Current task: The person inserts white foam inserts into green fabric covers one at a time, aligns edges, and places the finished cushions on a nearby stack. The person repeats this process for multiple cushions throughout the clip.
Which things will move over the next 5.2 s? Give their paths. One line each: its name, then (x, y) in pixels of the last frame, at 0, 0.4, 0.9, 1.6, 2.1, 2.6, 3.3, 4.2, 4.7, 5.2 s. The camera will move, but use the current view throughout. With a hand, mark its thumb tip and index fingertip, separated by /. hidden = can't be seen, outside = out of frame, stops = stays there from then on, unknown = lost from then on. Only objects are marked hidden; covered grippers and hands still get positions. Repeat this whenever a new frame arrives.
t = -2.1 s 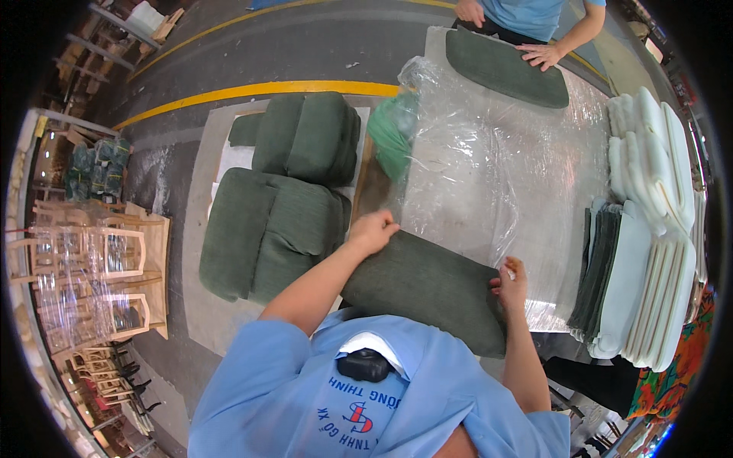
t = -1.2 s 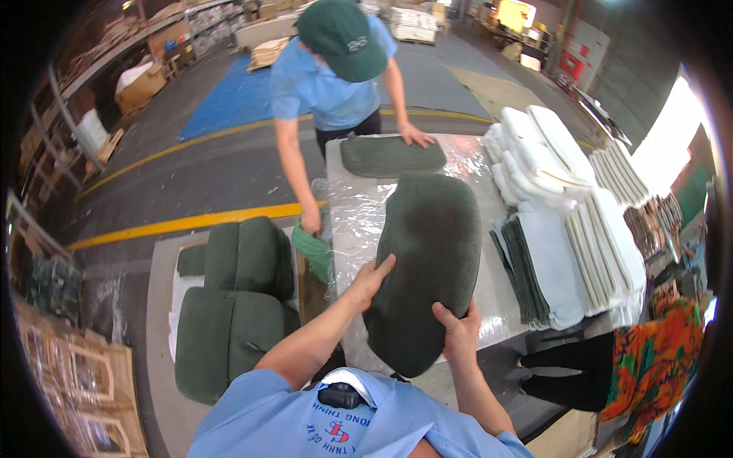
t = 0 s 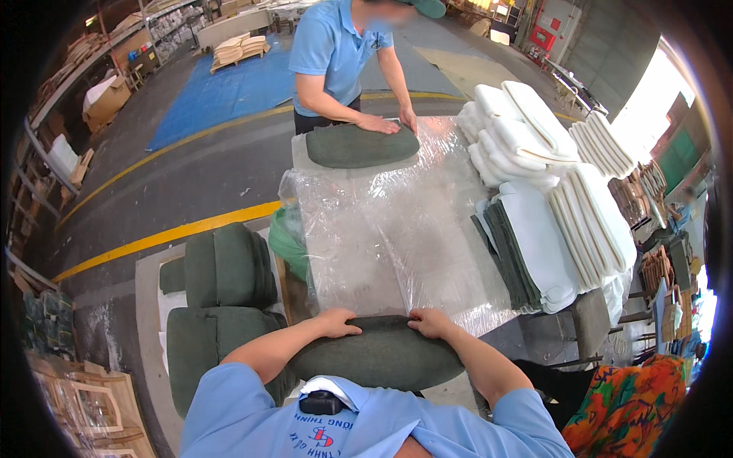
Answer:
green covered cushion: (380, 353) (380, 360) (381, 355) (376, 364) (378, 373) (408, 297) (434, 315) (441, 317) (438, 314) (429, 309)
left hand: (363, 329)/(358, 324) (363, 318)/(352, 318) (337, 318)/(330, 312) (312, 343)/(291, 344) (306, 330)/(304, 346) (345, 353)/(322, 301) (433, 312)/(439, 276) (483, 268)/(486, 274) (477, 269)/(481, 273) (393, 278)/(395, 264)
right hand: (408, 324)/(409, 320) (413, 317)/(414, 318) (435, 318)/(447, 304) (432, 347)/(456, 353) (440, 336)/(444, 351) (509, 253)/(480, 259) (486, 272)/(490, 268) (476, 283)/(478, 291) (484, 276)/(482, 278) (485, 251)/(478, 253)

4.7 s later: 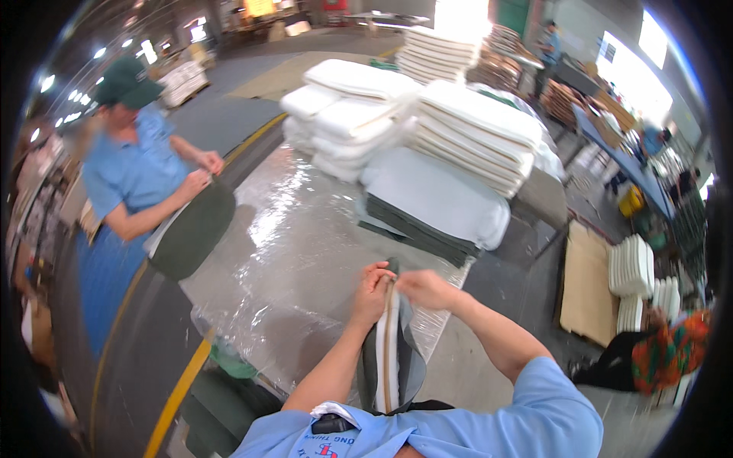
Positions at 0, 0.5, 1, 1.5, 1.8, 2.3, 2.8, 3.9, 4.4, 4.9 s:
green covered cushion: (391, 341) (383, 337) (361, 341) (345, 352) (347, 356) (340, 361) (341, 359) (331, 365) (366, 355) (340, 363)
left hand: (393, 275)/(400, 276) (324, 350)/(321, 329) (308, 401)/(326, 386) (228, 299)/(254, 294) (247, 289)/(276, 280) (251, 294)/(275, 279) (253, 282)/(281, 276) (261, 263)/(277, 259) (333, 393)/(335, 392) (284, 391)/(277, 390)
right hand: (403, 278)/(405, 279) (389, 253)/(385, 258) (396, 250)/(398, 255) (422, 382)/(423, 377) (410, 407)/(402, 404) (284, 303)/(279, 294) (277, 306)/(272, 307) (283, 303)/(282, 307) (386, 265)/(379, 271) (415, 309)/(412, 305)

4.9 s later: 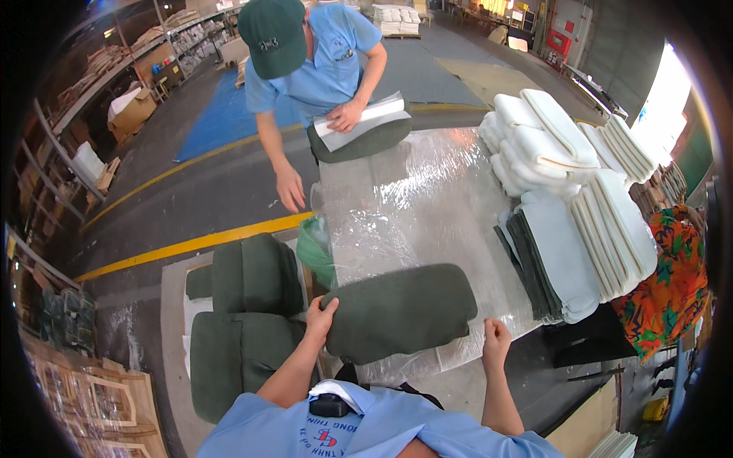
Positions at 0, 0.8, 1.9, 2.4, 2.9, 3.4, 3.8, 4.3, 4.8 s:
green covered cushion: (399, 311) (398, 312) (401, 312) (401, 311) (394, 311) (402, 340) (404, 353) (402, 375) (396, 358)
left hand: (338, 295)/(329, 292) (338, 304)/(328, 301) (362, 316)/(364, 294) (372, 312)/(374, 290) (319, 303)/(321, 305) (304, 328)/(328, 334) (312, 346)/(331, 351) (367, 348)/(364, 337) (395, 335)/(383, 331)
right hand: (486, 316)/(485, 312) (357, 336)/(360, 303) (383, 313)/(382, 292) (383, 313)/(386, 293) (461, 269)/(463, 271) (498, 315)/(476, 319) (492, 335)/(476, 337) (439, 348)/(448, 347) (444, 319)/(443, 319)

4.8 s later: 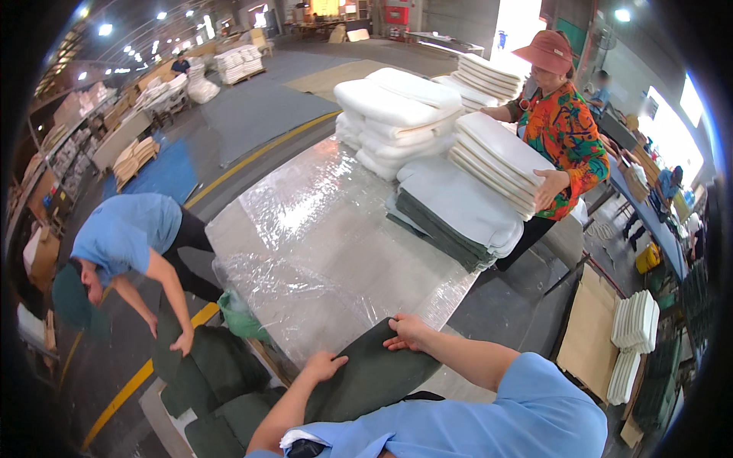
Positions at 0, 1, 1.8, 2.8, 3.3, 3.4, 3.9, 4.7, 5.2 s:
green covered cushion: (366, 376) (373, 373) (350, 367) (365, 381) (369, 383) (367, 380) (364, 373) (342, 388) (254, 412)
left hand: (352, 358)/(341, 360) (334, 355)/(328, 352) (359, 399)/(342, 373) (377, 410)/(365, 381) (347, 380)/(344, 369) (327, 390)/(329, 382) (284, 400)/(300, 391) outside outside
right hand: (388, 320)/(388, 320) (380, 314)/(379, 313) (387, 345)/(390, 341) (403, 365)/(398, 363) (394, 348)/(386, 341) (411, 328)/(405, 326) (412, 331)/(402, 321) (370, 380)/(356, 364) (274, 415)/(273, 403)

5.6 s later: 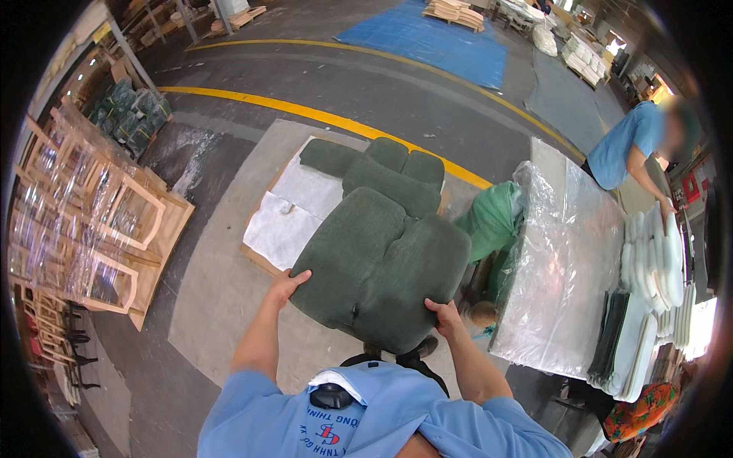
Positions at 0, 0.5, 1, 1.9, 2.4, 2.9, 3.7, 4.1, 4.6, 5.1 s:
green covered cushion: (417, 283) (403, 280) (399, 282) (394, 283) (396, 283) (393, 279) (406, 264) stops
left hand: (314, 270)/(302, 269) (303, 270)/(301, 268) (299, 264)/(297, 262) (326, 198)/(331, 217) (306, 228)/(314, 249) (330, 247)/(326, 231) (459, 354)/(464, 334) (507, 370)/(508, 361) (556, 317)/(555, 312) (551, 340)/(548, 334)
right hand: (422, 300)/(432, 290) (412, 299)/(421, 288) (404, 302)/(416, 298) (429, 266)/(445, 275) (423, 285)/(440, 291) (411, 299)/(426, 295) (490, 442)/(485, 444) (491, 423)/(486, 422) (599, 410)/(596, 408) (627, 396)/(621, 399)

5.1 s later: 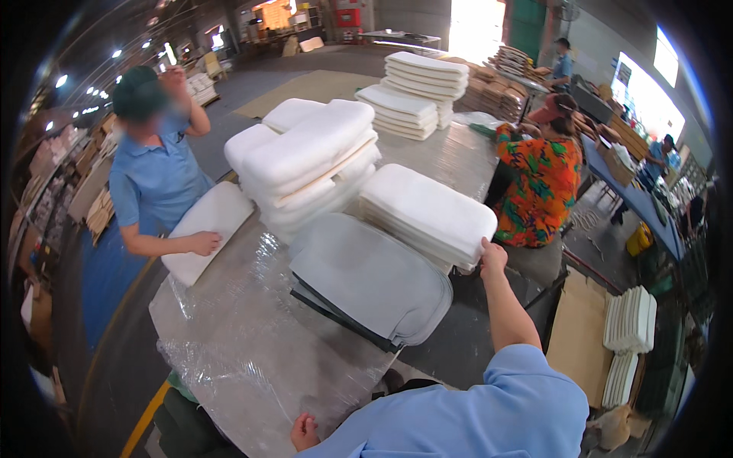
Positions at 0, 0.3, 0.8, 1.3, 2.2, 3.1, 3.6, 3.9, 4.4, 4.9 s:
white foam insert: (429, 206) (417, 205) (415, 225) (284, 416) (276, 430) stops
green fabric cover with grey lining: hidden hidden hidden (352, 297) (353, 288) (352, 282) (120, 393) (130, 436) outside outside
left hand: (302, 415)/(299, 410) (309, 414)/(307, 408) (305, 407)/(304, 399) (225, 432)/(241, 425) (221, 448)/(223, 444) (232, 453)/(231, 448) (188, 393)/(147, 369) (137, 427)/(121, 411) (155, 430)/(137, 415) (178, 440)/(178, 427)
right hand: (474, 234)/(476, 242) (464, 216)/(464, 222) (481, 256)/(483, 240) (381, 389)/(376, 364) (334, 304)/(339, 297) (311, 261)/(322, 260) (182, 390)/(166, 382) (176, 378)/(156, 363) (170, 401)/(150, 404) (179, 413)/(187, 423)

